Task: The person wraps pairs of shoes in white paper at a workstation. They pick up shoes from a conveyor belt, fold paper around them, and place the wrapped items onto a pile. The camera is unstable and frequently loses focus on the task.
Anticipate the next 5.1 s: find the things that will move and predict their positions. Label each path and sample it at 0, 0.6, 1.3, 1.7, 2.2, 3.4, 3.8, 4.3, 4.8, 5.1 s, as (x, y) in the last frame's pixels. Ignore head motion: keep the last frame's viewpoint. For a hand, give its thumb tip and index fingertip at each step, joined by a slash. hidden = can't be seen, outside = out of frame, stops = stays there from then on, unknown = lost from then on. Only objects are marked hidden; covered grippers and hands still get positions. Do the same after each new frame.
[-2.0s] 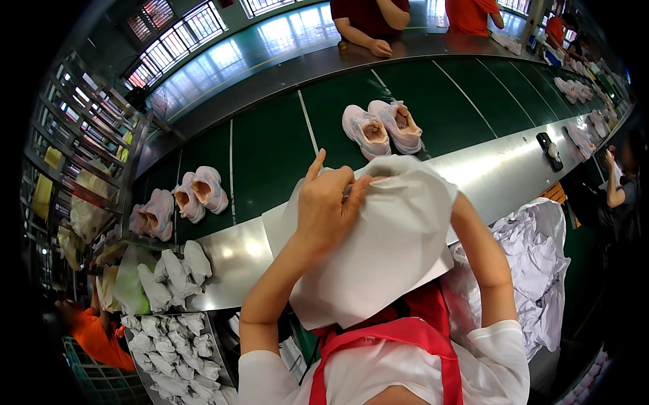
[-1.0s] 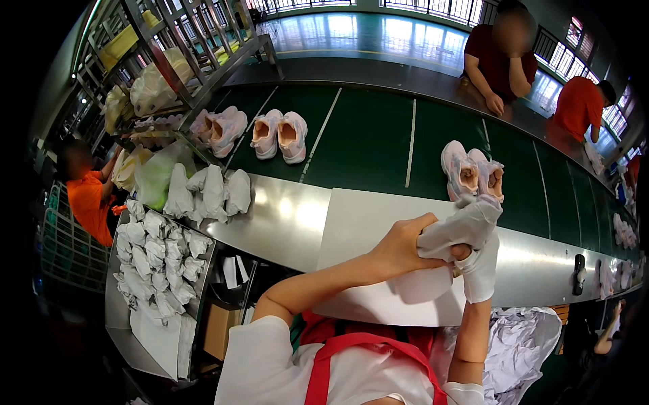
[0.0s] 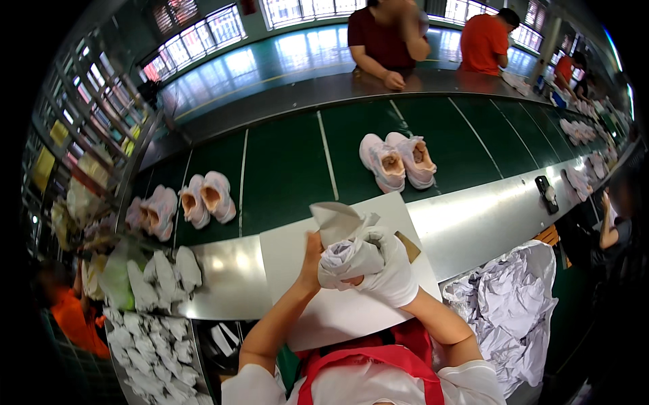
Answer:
white paper sheet: (347, 248) (340, 237) (516, 250) (537, 292) (476, 237) hidden hidden hidden hidden hidden
white paper sheet: (340, 299) (340, 299) (340, 299) (340, 299) (340, 299) (340, 299) (340, 299) (340, 299) (377, 277) (385, 289)
pale pink left sneaker: (195, 201) (195, 201) (199, 198) (227, 186) (279, 176) (279, 177) (291, 173) (331, 176) stops
pale pink right sneaker: (218, 196) (218, 196) (228, 194) (250, 184) (314, 179) (312, 188) (329, 186) (358, 173) stops
left hand: (324, 230)/(345, 221) (326, 207)/(341, 210) (225, 190)/(214, 189) (237, 184)/(231, 181) (310, 169)/(306, 156) (311, 174)/(312, 158) (301, 174)/(292, 155) (353, 226)/(353, 218) (368, 253)/(370, 252) (363, 261)/(366, 262)
right hand: (340, 275)/(359, 241) (332, 267)/(335, 221) (511, 273)/(525, 258) (532, 307)/(545, 301) (478, 257)/(489, 244) (312, 176)/(312, 166) (329, 174)/(332, 166) (398, 255)/(406, 238) (394, 259)/(393, 245) (411, 251)/(415, 231)

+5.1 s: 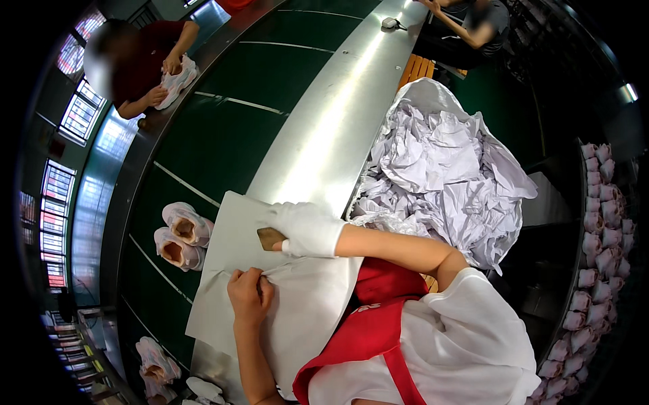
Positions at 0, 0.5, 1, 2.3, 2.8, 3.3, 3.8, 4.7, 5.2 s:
white paper sheet: (279, 309) (283, 310) (281, 327) (260, 334) (275, 377) (272, 303) (285, 323) (269, 338) (258, 338)
crumpled lilac-white stuffing paper: hidden (400, 159) (406, 157) (254, 270) (220, 274) (226, 266) (256, 273) (213, 281) (182, 306)
crumpled lilac-white stuffing paper: hidden hidden hidden hidden hidden (399, 164) (402, 168) (284, 184) (186, 312)
left hand: (261, 280)/(263, 281) (264, 278)/(266, 279) (266, 289)/(271, 285) (228, 290)/(235, 296) (237, 337)/(226, 344) (228, 268)/(230, 274) (253, 277)/(252, 285) (290, 318)/(273, 320) (194, 314)/(177, 290)
right hand: (280, 235)/(266, 216) (402, 158)/(406, 146) (398, 148)/(406, 123) (284, 248)/(252, 226) (250, 239)/(239, 241) (344, 199)/(338, 188) (413, 165)/(415, 149) (308, 205)/(275, 181) (225, 301)/(191, 287)

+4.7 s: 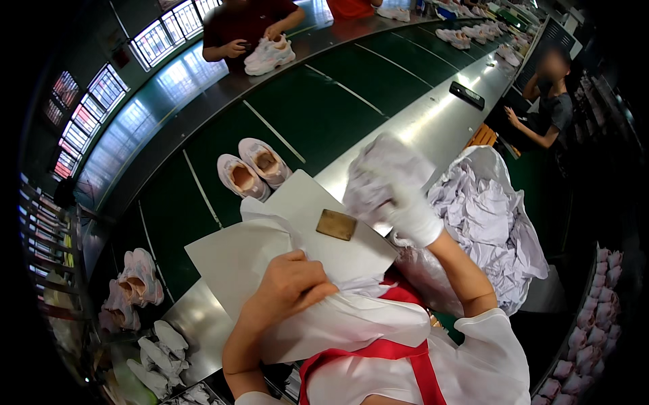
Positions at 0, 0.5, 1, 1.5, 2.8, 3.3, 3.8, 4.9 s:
white paper sheet: (299, 299) (301, 289) (253, 265) (238, 238) (324, 202) (290, 236) (246, 222) (280, 154)
pale pink left sneaker: (242, 178) (242, 178) (242, 178) (242, 178) (242, 178) (242, 178) (242, 178) (263, 164)
crumpled lilac-white stuffing paper: (279, 225) (239, 231) (198, 238) hidden hidden hidden hidden hidden
crumpled lilac-white stuffing paper: (383, 174) (279, 223) (254, 163) (175, 219) (298, 164) hidden hidden hidden
left hand: (333, 285)/(317, 282) (258, 240)/(244, 214) (218, 254)/(207, 275) (198, 213)/(181, 207) (243, 259)/(273, 243) (275, 220)/(279, 199) (252, 223)/(228, 212) (262, 149)/(249, 142)
right hand: (382, 203)/(368, 172) (283, 246)/(260, 218) (297, 185)/(294, 154) (333, 151)/(327, 121) (321, 233)/(313, 210) (293, 267)/(294, 226) (262, 257)/(248, 199) (294, 163)/(298, 151)

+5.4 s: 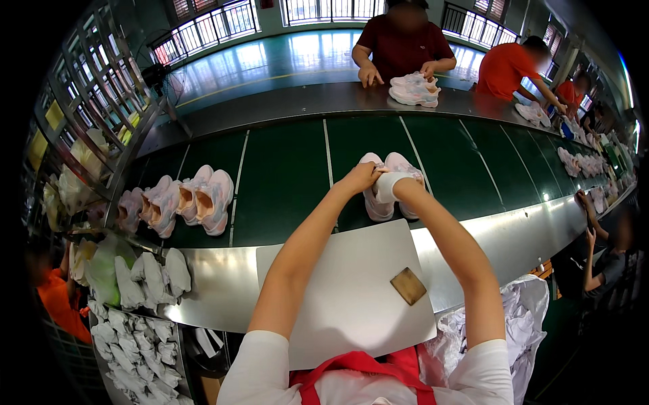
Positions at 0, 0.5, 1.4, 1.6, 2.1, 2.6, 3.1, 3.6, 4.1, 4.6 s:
white paper sheet: (350, 294) (350, 294) (350, 294) (350, 294) (345, 315) (345, 327) (342, 317) (341, 316) (339, 331) (355, 329)
pale pink left sneaker: (375, 188) (377, 190) (396, 179) stops
pale pink right sneaker: (407, 182) (405, 186) (426, 180) stops
small brown rectangular block: (409, 287) (409, 287) (408, 281) (419, 269) (418, 266) (398, 280) stops
crumpled lilac-white stuffing paper: hidden hidden hidden hidden hidden hidden (506, 336) (497, 341) (487, 311) (398, 304)
left hand: (380, 170)/(375, 170) (379, 193)/(375, 172) (392, 282)/(387, 278) (391, 282)/(389, 278) (393, 288)/(385, 283) (377, 284)/(372, 284) (377, 278)/(368, 281) (376, 280)/(370, 283) (385, 329)/(372, 320) (394, 307)/(379, 288)
right hand: (382, 195)/(381, 191) (389, 187)/(390, 174) (411, 279)/(415, 266) (422, 267)/(424, 260) (413, 269)/(412, 257) (480, 319)/(487, 311) (505, 344)/(517, 345) (511, 343)/(514, 341) (502, 307)/(513, 295) (453, 333)/(461, 316)

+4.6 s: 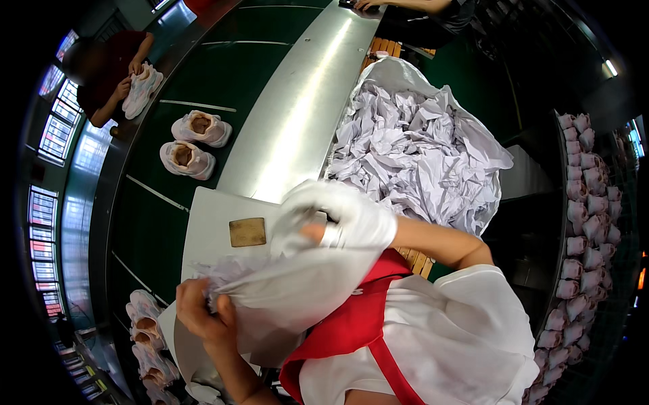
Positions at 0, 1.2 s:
white paper sheet: (269, 299) (268, 312)
left hand: (220, 286)/(209, 278) (242, 288)/(221, 288)
right hand: (314, 222)/(300, 203) (212, 230)/(201, 222)

